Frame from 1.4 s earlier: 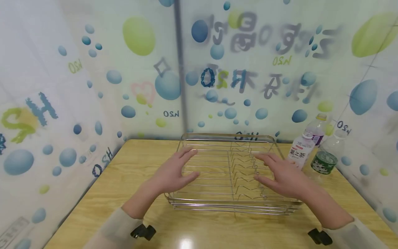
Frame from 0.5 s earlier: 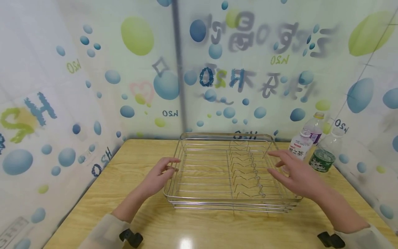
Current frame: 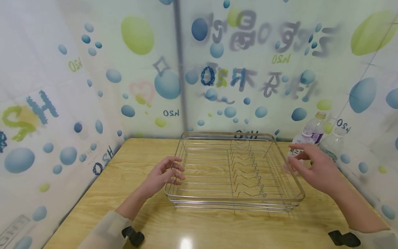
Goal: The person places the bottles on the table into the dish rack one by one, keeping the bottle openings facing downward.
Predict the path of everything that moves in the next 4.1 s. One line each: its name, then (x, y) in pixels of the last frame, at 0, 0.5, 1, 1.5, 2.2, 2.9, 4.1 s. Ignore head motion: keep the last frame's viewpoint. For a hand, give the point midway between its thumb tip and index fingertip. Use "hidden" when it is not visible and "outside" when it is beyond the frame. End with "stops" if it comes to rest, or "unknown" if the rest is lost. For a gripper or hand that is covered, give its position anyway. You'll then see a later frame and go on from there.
clear bottle with green label: (330, 154) (330, 154) (330, 154) (324, 156) (330, 154) (329, 143) (279, 136)
right hand: (287, 154) (328, 144) (341, 147) (332, 151) (329, 153) (325, 138) (274, 133)

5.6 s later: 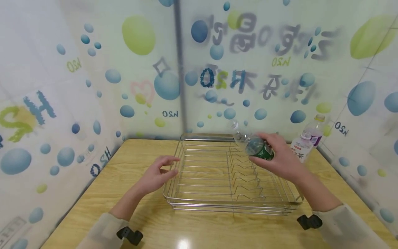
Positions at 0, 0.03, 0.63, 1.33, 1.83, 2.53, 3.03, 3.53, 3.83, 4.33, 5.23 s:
clear bottle with green label: (257, 147) (257, 147) (244, 156) (236, 165) (227, 160) (225, 159) (224, 150) (221, 146) (221, 147) (222, 148) (226, 142)
left hand: (175, 165) (175, 164) (198, 153) (221, 164) (207, 160) (209, 161) (212, 157) (212, 152) (213, 153) (205, 154) (173, 167)
right hand: (250, 147) (249, 148) (237, 157) (229, 165) (241, 159) (239, 150) (237, 131) (227, 140) (223, 142) (224, 143) (228, 136)

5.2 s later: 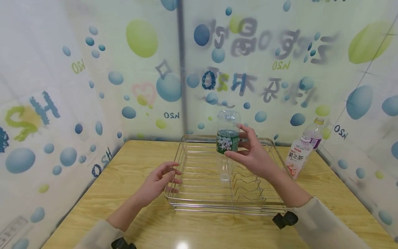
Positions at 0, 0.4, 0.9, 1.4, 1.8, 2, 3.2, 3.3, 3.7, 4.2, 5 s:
clear bottle with green label: (228, 143) (218, 129) (202, 121) (196, 125) (196, 135) (195, 136) (193, 139) (193, 139) (191, 140) stops
right hand: (229, 137) (220, 123) (203, 114) (196, 119) (195, 129) (194, 130) (194, 134) (194, 134) (191, 136) (191, 136) (198, 123)

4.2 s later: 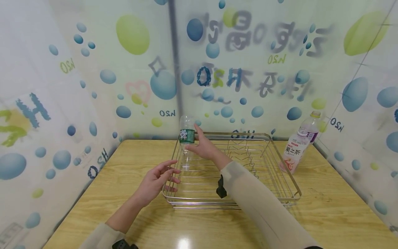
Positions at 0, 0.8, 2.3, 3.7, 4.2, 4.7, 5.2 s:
peach tea bottle with pink and white label: (294, 152) (294, 152) (294, 152) (293, 150) (296, 139) (273, 136) (237, 147)
left hand: (172, 165) (172, 165) (171, 165) (172, 165) (171, 166) (174, 160) (216, 150)
right hand: (188, 134) (194, 120) (308, 134) (294, 149) (295, 137) (271, 132) (236, 146)

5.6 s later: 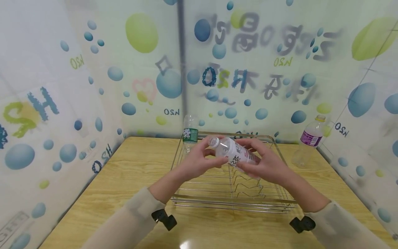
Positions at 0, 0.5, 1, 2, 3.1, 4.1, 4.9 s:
peach tea bottle with pink and white label: (235, 154) (229, 151) (229, 153) (224, 146) (228, 144) (214, 122) (206, 131)
left hand: (223, 149) (208, 152) (208, 153) (217, 155) (173, 153) (175, 165) (177, 165)
right hand: (233, 153) (244, 150) (245, 150) (227, 132) (229, 137) (216, 115) (208, 125)

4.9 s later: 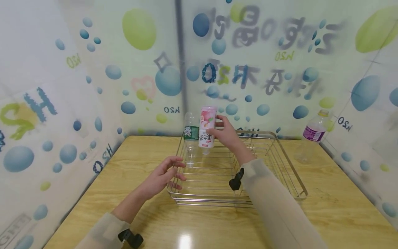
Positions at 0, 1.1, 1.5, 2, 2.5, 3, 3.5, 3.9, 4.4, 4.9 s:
peach tea bottle with pink and white label: (207, 129) (206, 139) stops
right hand: (208, 123) (207, 133) (206, 135) (206, 135) (210, 131) (223, 107) (257, 114) (280, 126) (313, 133) (324, 129)

